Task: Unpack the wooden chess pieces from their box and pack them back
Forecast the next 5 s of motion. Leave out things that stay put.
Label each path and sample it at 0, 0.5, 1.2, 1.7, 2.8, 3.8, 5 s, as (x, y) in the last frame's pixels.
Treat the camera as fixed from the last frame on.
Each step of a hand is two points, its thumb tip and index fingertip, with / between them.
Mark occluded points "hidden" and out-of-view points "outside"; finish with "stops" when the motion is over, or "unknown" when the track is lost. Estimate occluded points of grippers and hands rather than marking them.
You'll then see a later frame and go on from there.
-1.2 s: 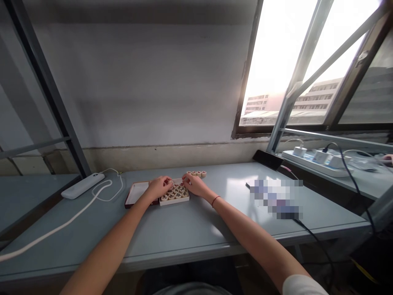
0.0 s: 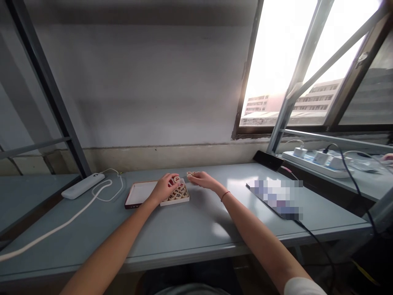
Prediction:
left hand: (179, 182)/(179, 176) (182, 183)/(180, 173) (182, 184)/(182, 176) (179, 184)/(179, 179) (177, 185)/(178, 180) (178, 184)/(176, 184) (182, 184)/(182, 177)
right hand: (189, 178)/(197, 184) (199, 175)/(204, 179) (198, 182)/(203, 186) (199, 178)/(197, 177) (199, 180)/(197, 176) (188, 182)/(181, 181) (188, 177)/(194, 184)

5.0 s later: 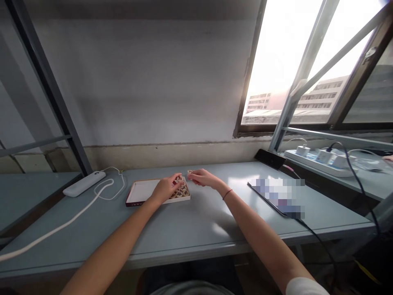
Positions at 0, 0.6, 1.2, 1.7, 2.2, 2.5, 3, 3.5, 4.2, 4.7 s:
round wooden chess piece: (190, 174) (202, 176) (202, 176) (202, 176) (202, 176) (202, 176) (202, 176) (202, 176) hidden hidden
round wooden chess piece: hidden hidden hidden hidden hidden (187, 180) (207, 172) (207, 176) hidden hidden
left hand: (183, 182)/(183, 175) (182, 184)/(183, 179) (183, 185)/(184, 182) (182, 186)/(183, 183) (181, 185)/(186, 183) (184, 183)/(188, 182) (183, 184)/(185, 182) (183, 183)/(186, 186) (185, 181)/(189, 185) (185, 187)/(185, 181)
right hand: (189, 175)/(195, 182) (205, 176)/(209, 181) (202, 178)/(208, 182) (205, 180)/(206, 181) (190, 184)/(183, 181) (188, 184)/(183, 184) (206, 170)/(208, 176) (208, 176)/(214, 180) (189, 183)/(186, 182) (194, 172)/(196, 176)

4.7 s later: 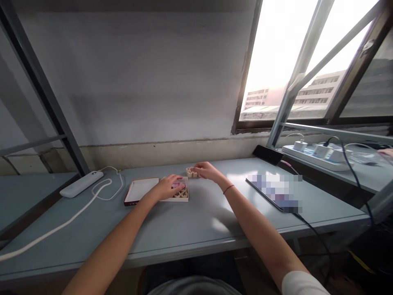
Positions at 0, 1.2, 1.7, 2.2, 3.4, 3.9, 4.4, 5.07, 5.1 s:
round wooden chess piece: hidden hidden hidden hidden (167, 178) (172, 174) (177, 175) hidden hidden
left hand: (184, 185)/(184, 180) (186, 198)/(184, 183) (186, 194)/(183, 181) (173, 186)/(177, 188) (172, 180)/(171, 177) (178, 174)/(176, 173) (180, 180)/(180, 173) (188, 196)/(185, 182) (188, 196)/(185, 182)
right hand: (192, 170)/(195, 174) (208, 176)/(210, 179) (187, 181)/(189, 187) (188, 180)/(193, 184) (187, 177)/(186, 178) (189, 172)/(192, 178) (192, 177)/(201, 182) stops

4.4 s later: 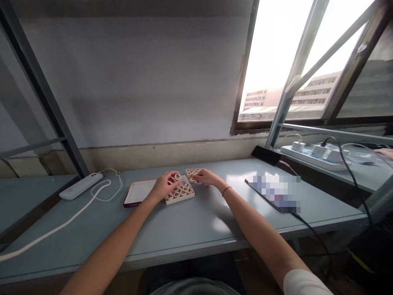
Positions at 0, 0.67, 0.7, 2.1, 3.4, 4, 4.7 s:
left hand: (179, 181)/(180, 175) (187, 197)/(184, 183) (187, 197)/(184, 183) (180, 188)/(177, 185) (175, 186)/(171, 194) (177, 190)/(178, 187) (180, 179)/(180, 174)
right hand: (191, 178)/(200, 183) (192, 177)/(200, 182) (192, 177)/(200, 182) (187, 177)/(187, 182) (186, 181)/(191, 188) (185, 181)/(191, 187) (178, 183)/(178, 181)

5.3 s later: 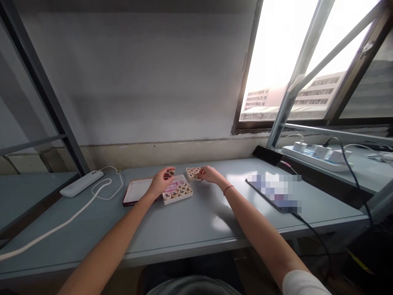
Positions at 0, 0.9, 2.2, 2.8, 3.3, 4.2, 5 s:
round wooden chess piece: hidden hidden hidden hidden (184, 180) hidden (205, 177)
left hand: (175, 177)/(175, 170) (184, 186)/(185, 177) (188, 197)/(188, 184) (179, 185)/(176, 192) (179, 178)/(179, 179) (177, 178)/(178, 171) (185, 185)/(186, 178)
right hand: (197, 176)/(200, 178) (200, 175)/(207, 179) (195, 180)/(199, 182) (185, 187)/(185, 190) (184, 185)/(184, 186) unknown

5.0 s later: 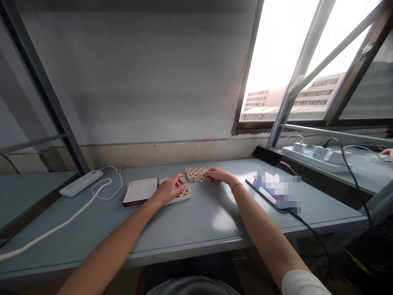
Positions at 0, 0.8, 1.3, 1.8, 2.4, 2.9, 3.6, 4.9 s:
round wooden chess piece: hidden hidden hidden (186, 186) (207, 174) (208, 177) hidden hidden
round wooden chess piece: hidden hidden hidden hidden hidden hidden (189, 184) (210, 176)
left hand: (185, 185)/(186, 178) (185, 186)/(186, 179) (188, 196)/(187, 185) (187, 198)/(189, 184) (188, 192)/(188, 184) (189, 198)/(190, 187) (188, 201)/(192, 185) (188, 199)/(189, 189)
right hand: (205, 176)/(211, 179) (202, 183)/(210, 182) (201, 183)/(204, 183) (187, 190)/(189, 192) (205, 176)/(210, 179) (207, 178)/(214, 180) (189, 187)/(190, 189) (207, 175)/(214, 179)

